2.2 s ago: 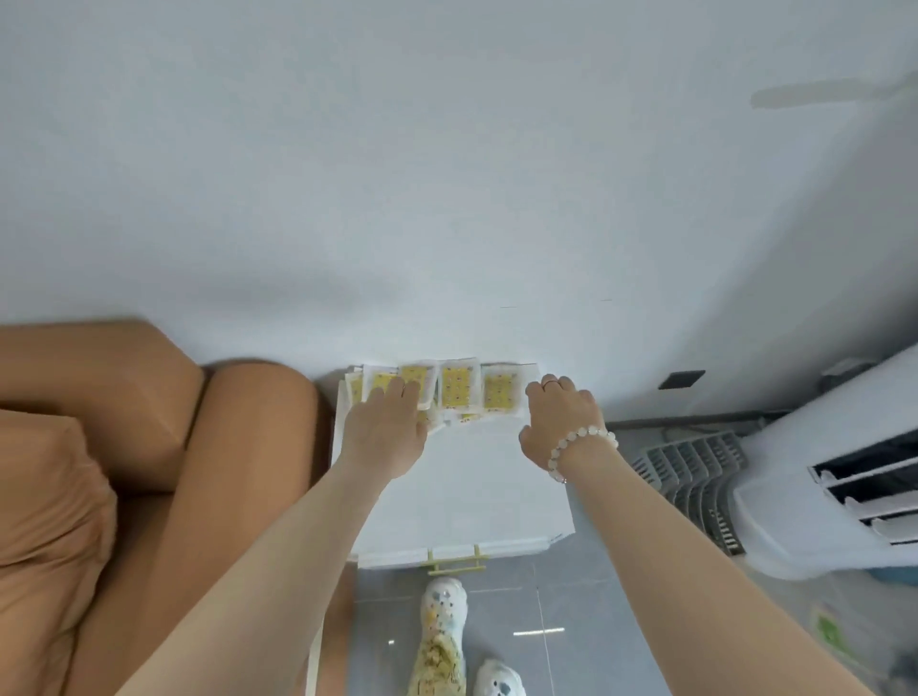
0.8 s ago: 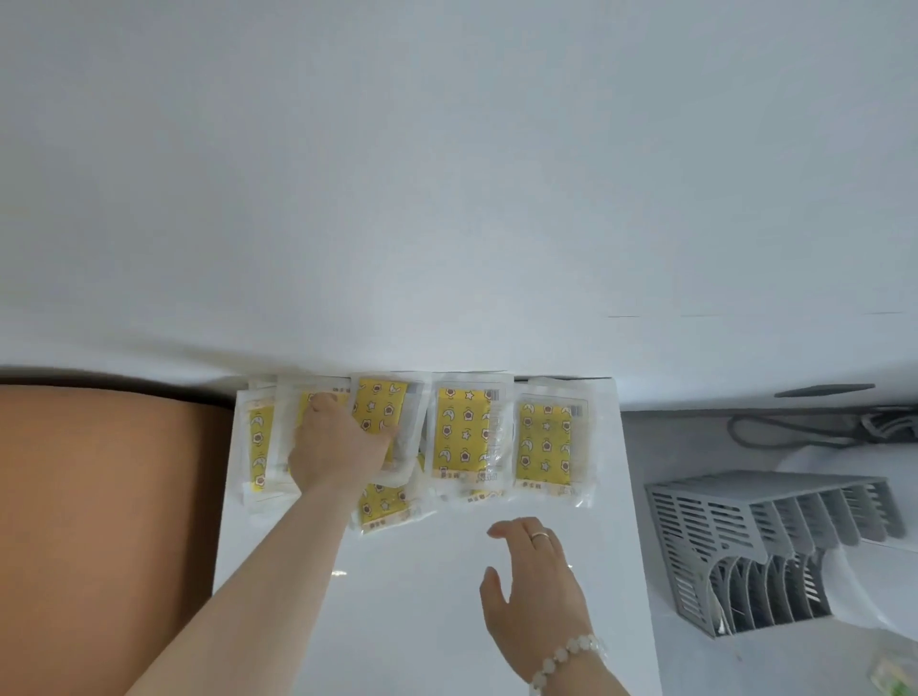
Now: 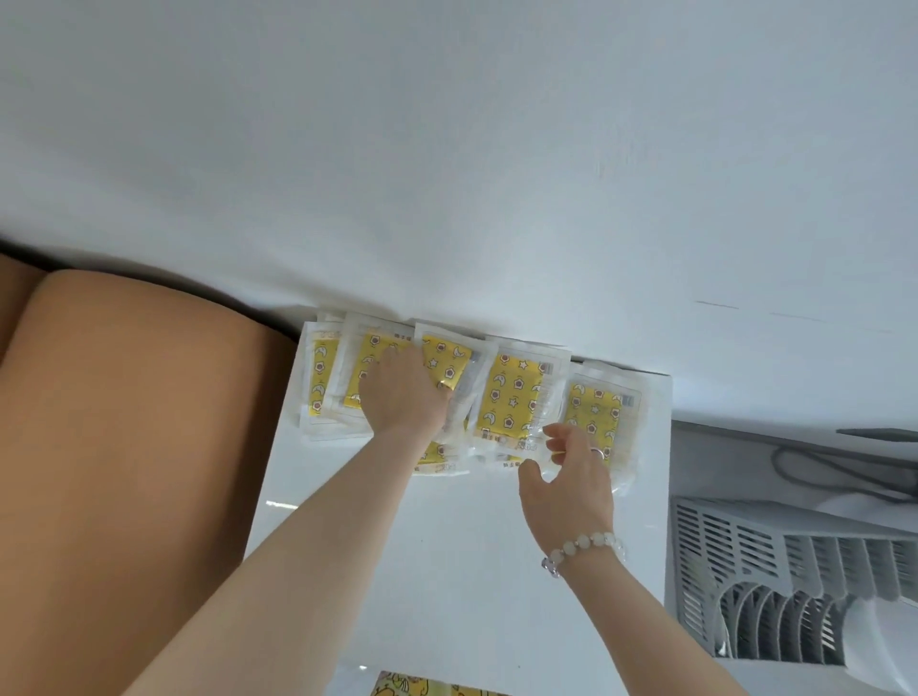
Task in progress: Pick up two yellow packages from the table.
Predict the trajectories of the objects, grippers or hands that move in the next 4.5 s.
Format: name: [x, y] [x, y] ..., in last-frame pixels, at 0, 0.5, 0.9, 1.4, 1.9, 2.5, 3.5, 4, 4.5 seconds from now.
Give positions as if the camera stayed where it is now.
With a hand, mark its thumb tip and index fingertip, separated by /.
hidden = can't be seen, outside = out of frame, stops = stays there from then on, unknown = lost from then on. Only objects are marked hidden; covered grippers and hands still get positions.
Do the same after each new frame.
yellow package stack: [446, 373] [417, 371] [522, 408] [553, 442] [579, 456] [620, 465] [611, 444] [642, 472] [674, 500]
yellow package: [511, 397] [511, 397] [511, 397] [511, 397] [511, 397] [519, 392] [528, 406] [606, 446] [669, 494]
left hand: [444, 380]/[419, 374] [437, 373]/[409, 367] [545, 429]/[531, 402] [548, 458]/[521, 465] [560, 447]/[528, 446] [531, 405]/[478, 357] [530, 395]/[507, 379] [617, 445]/[588, 413] [637, 485]/[610, 443]
right hand: [529, 458]/[540, 424] [526, 445]/[534, 429] [523, 372]/[495, 388] [513, 437]/[499, 438] [548, 436]/[541, 442] [594, 441]/[590, 443] [633, 394]/[595, 395] unknown

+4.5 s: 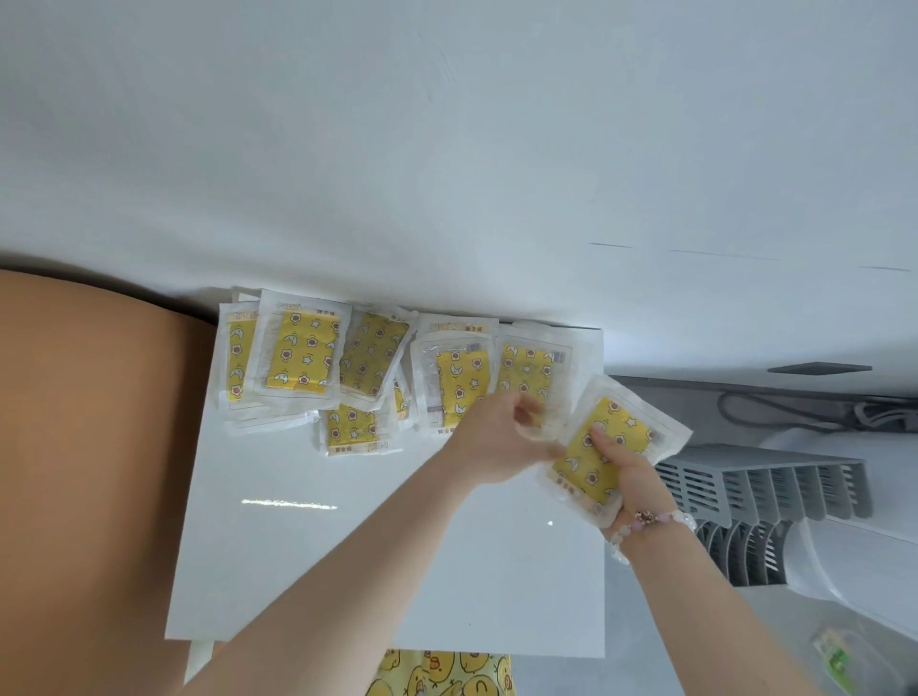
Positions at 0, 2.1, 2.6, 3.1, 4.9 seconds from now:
yellow package stack: [605, 452] [570, 422] [573, 432] [576, 440] [547, 420]
yellow package stack: [459, 382] [459, 382] [459, 382] [459, 382] [477, 464]
yellow package: [526, 377] [556, 414] [564, 427] [572, 441] hidden
left hand: [567, 441]/[544, 403] [570, 420]/[548, 411] [567, 441]/[538, 404] [532, 414]/[484, 376] [490, 444]/[492, 417]
right hand: [583, 422]/[567, 426] [616, 380]/[544, 372] unknown

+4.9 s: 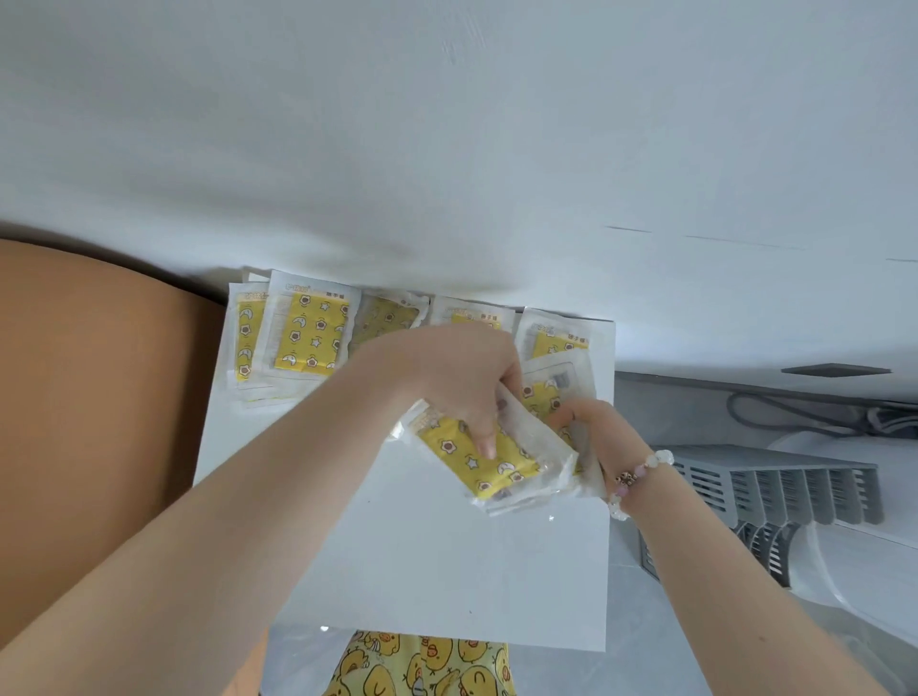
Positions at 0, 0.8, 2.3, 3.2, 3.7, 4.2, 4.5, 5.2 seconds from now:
yellow package stack: [552, 409] [558, 423] [563, 439] outside hidden hidden hidden hidden
yellow package stack: [480, 449] [535, 403] [446, 431] outside hidden hidden hidden hidden
left hand: [494, 429]/[498, 402] [555, 414]/[508, 388] [458, 426]/[464, 404] outside unknown
right hand: [541, 430]/[524, 434] [548, 387]/[512, 389] [540, 421]/[529, 407] outside unknown

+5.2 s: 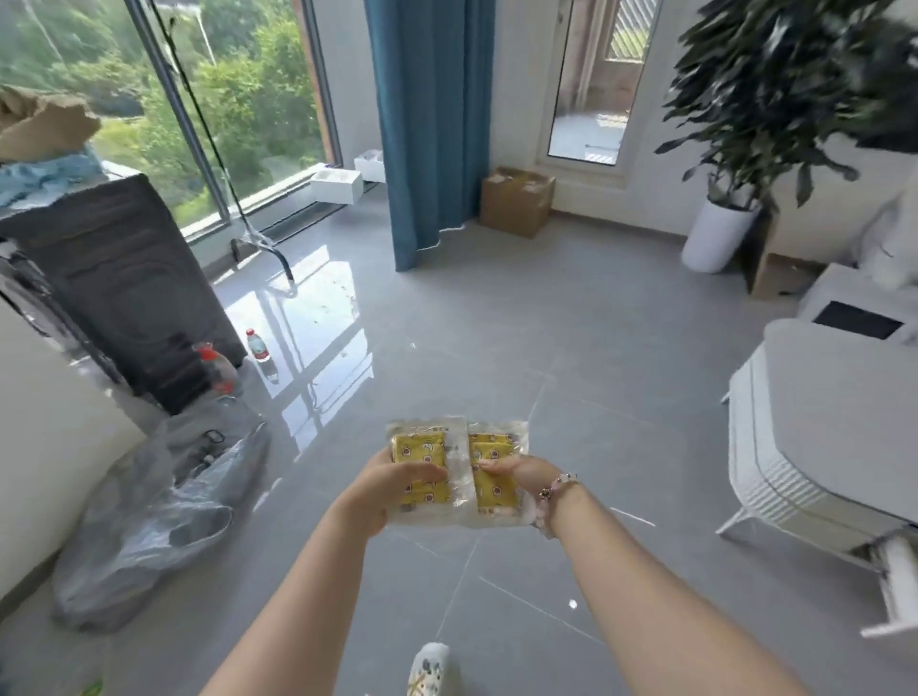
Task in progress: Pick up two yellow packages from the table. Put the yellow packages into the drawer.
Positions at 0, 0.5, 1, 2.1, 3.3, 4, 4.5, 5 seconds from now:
yellow package stack: [495, 469] [655, 456] [851, 581] outside outside outside outside outside
yellow package stack: [422, 468] [591, 423] [787, 500] outside outside outside outside outside
left hand: [445, 477]/[441, 455] [605, 436]/[604, 426] [794, 520]/[798, 519] outside outside outside outside outside
right hand: [474, 469]/[470, 471] [638, 431]/[635, 451] [847, 550]/[831, 572] outside outside outside outside outside

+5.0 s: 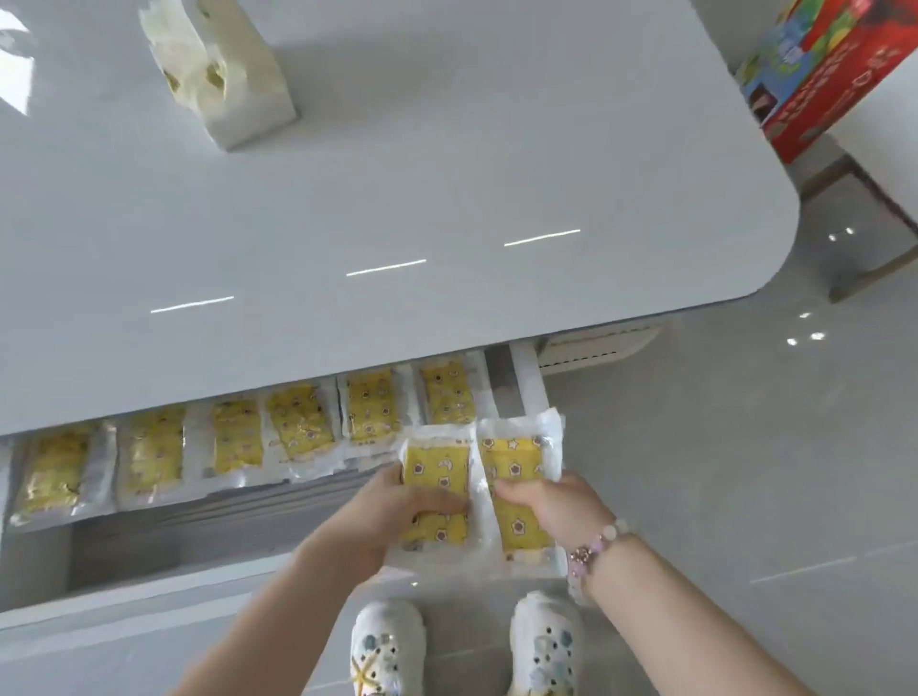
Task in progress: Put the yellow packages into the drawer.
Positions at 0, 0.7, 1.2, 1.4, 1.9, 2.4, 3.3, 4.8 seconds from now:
yellow package stack: [519, 491] [490, 414] [487, 391] [512, 405] [463, 421] [466, 469] [466, 393] [443, 412]
yellow package stack: [438, 492] [410, 411] [439, 434] [431, 431] [418, 434] [443, 457] [398, 408] [379, 419]
left hand: [464, 511]/[458, 490] [436, 414]/[409, 393] [455, 434]/[445, 409] [446, 431]/[430, 411] [435, 416]/[438, 395] [461, 500]/[448, 447] [451, 457]/[445, 398] [414, 472]/[397, 383]
right hand: [486, 478]/[514, 473] [482, 397]/[458, 415] [440, 404]/[471, 408] [493, 381]/[507, 403] [455, 391]/[457, 396] [461, 461]/[472, 460] [499, 387]/[492, 371] [453, 459]/[408, 379]

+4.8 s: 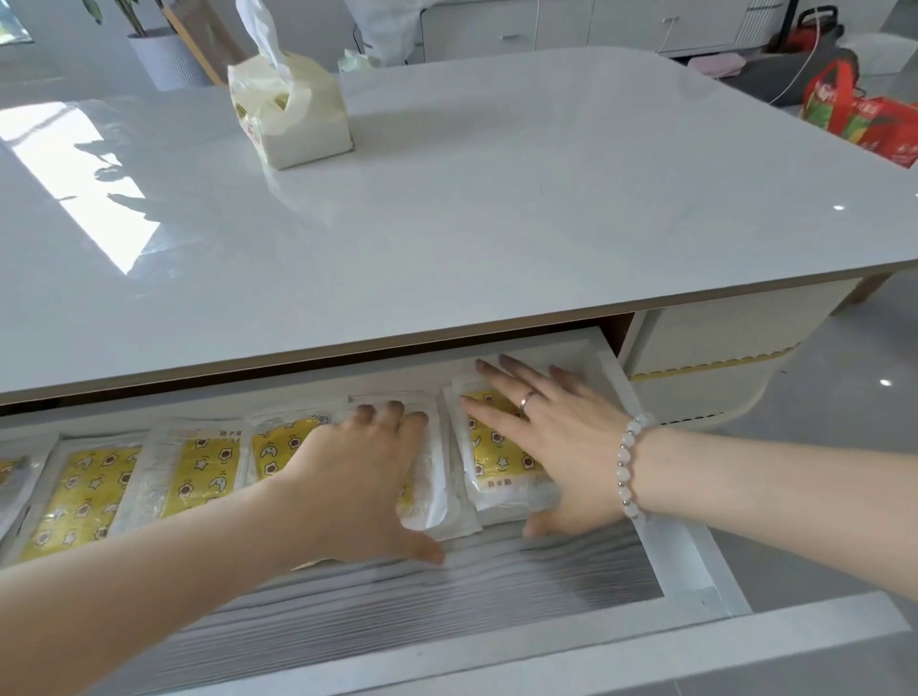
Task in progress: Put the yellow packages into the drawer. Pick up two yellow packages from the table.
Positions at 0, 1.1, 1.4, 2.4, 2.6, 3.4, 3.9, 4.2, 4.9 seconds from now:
left hand: [452, 543]/[434, 404] [464, 469]/[429, 398] [380, 429]/[342, 408] unknown
right hand: [515, 525]/[452, 385] [487, 504]/[460, 368] [462, 437]/[505, 425] unknown

